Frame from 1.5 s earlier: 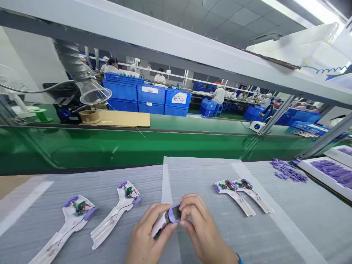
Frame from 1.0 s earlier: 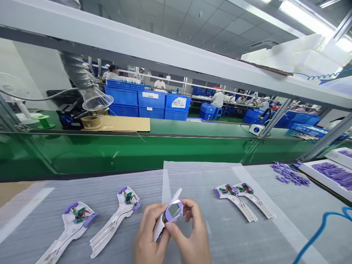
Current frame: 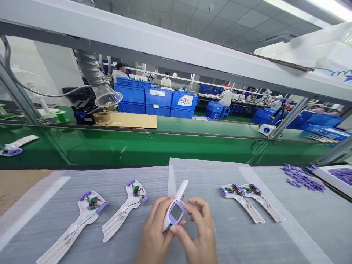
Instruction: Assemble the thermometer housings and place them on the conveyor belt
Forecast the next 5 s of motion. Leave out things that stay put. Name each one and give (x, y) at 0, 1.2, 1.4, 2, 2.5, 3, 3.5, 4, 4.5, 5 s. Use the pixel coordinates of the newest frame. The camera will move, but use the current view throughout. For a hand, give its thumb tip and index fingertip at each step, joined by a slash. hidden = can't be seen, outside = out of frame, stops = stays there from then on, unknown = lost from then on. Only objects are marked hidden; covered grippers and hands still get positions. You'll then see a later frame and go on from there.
white and purple thermometer housing: (175, 210) (229, 212) (235, 214) stops
white and purple thermometer housing: (131, 202) (127, 209) (132, 212) (178, 236) (174, 230) (174, 233) (176, 233) (170, 213) (172, 213) (171, 210)
left hand: (178, 217)/(177, 201) (142, 192)/(148, 194) (140, 197)/(143, 197) (180, 227)/(181, 220) (178, 232)/(182, 222) (179, 236)/(184, 223) (180, 239)/(185, 226) (172, 215)/(173, 204) (178, 220)/(167, 194) (177, 216)/(172, 198)
right hand: (175, 223)/(179, 206) (234, 211)/(232, 200) (209, 214)/(206, 207) (186, 229)/(179, 231) (184, 232)/(180, 227) (185, 225)/(185, 223) (187, 216)/(186, 225) (189, 215)/(186, 213) (172, 221)/(181, 202) (172, 219)/(180, 203)

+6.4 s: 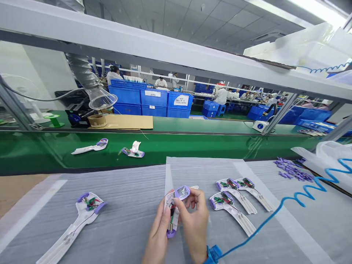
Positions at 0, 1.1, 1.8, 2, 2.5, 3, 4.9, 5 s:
white and purple thermometer housing: (176, 205) (172, 203) (172, 206) (170, 208) (167, 221) (170, 214) (278, 181) (278, 181)
white and purple thermometer housing: (133, 151) (133, 151) (133, 151) (133, 151) (133, 151) (133, 151) (196, 148) (193, 147)
left hand: (166, 206)/(169, 194) (172, 209)/(174, 194) (172, 212)/(175, 196) (176, 217)/(176, 200) (178, 224)/(176, 214) (176, 218)/(178, 204) unknown
right hand: (177, 199)/(186, 193) (172, 216)/(177, 201) (171, 218)/(178, 200) (169, 219)/(176, 200) (173, 213)/(167, 212) (180, 227)/(177, 204) (198, 149)/(199, 148) (195, 152)/(197, 149)

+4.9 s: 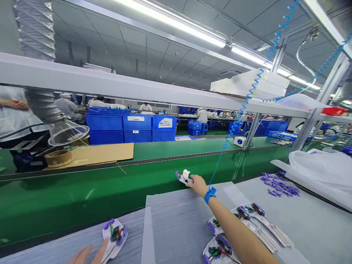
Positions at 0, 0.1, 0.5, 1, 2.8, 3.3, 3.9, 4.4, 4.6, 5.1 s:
white and purple thermometer housing: (185, 177) (182, 178) (171, 244) outside outside outside outside outside outside outside
right hand: (186, 180)/(188, 178) (183, 186)/(186, 181) outside/(167, 240) outside outside outside outside outside outside outside

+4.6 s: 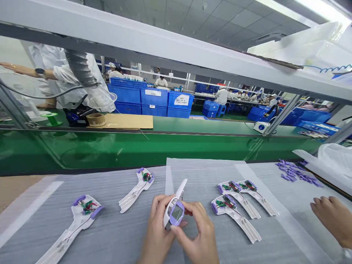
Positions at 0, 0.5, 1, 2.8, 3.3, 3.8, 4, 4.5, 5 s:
white and purple thermometer housing: (174, 210) (175, 209) (176, 211) (298, 187) (297, 197) stops
white and purple thermometer housing: (141, 185) (141, 185) (141, 185) hidden hidden (188, 222) (192, 234) (186, 239) (183, 238)
right hand: (174, 223)/(177, 207) (173, 225)/(177, 203) (173, 227)/(176, 211) (279, 186)/(284, 180) unknown

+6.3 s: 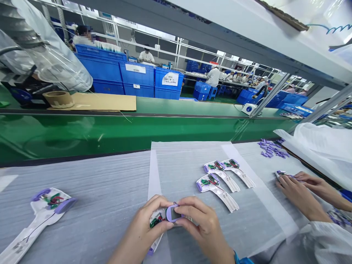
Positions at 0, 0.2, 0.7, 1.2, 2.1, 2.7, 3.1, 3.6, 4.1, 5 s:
white and purple thermometer housing: (165, 219) (167, 220) (173, 218) (176, 206) (165, 198) (170, 206) (171, 196) (170, 198) (168, 199) (166, 216)
right hand: (179, 220)/(175, 215) (181, 208)/(180, 207) (180, 202)/(179, 206) (185, 196)/(185, 195) (189, 205)/(185, 211) (187, 200)/(183, 207) (172, 204)/(181, 187) (172, 206)/(179, 191) (169, 209)/(175, 193) (175, 210)/(173, 193)

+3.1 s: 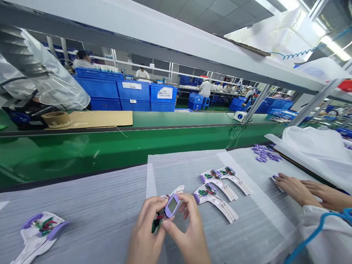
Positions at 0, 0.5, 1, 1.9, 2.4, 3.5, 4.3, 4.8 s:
white and purple thermometer housing: (39, 238) (39, 238) (39, 238) (39, 238) (39, 238) hidden hidden (162, 222)
white and purple thermometer housing: (168, 209) (167, 211) (164, 212) (163, 229) (168, 228) (196, 204) (238, 178) (243, 189)
left hand: (165, 217)/(169, 208) (169, 214)/(170, 199) (170, 216)/(170, 196) (175, 230)/(176, 212) (178, 232)/(179, 218) (167, 223)/(165, 204) unknown
right hand: (170, 218)/(178, 199) (170, 220)/(176, 204) (167, 224)/(173, 206) (173, 223)/(170, 206) (183, 228)/(180, 234) (204, 201)/(200, 200) (239, 175)/(239, 175) (166, 212)/(163, 196)

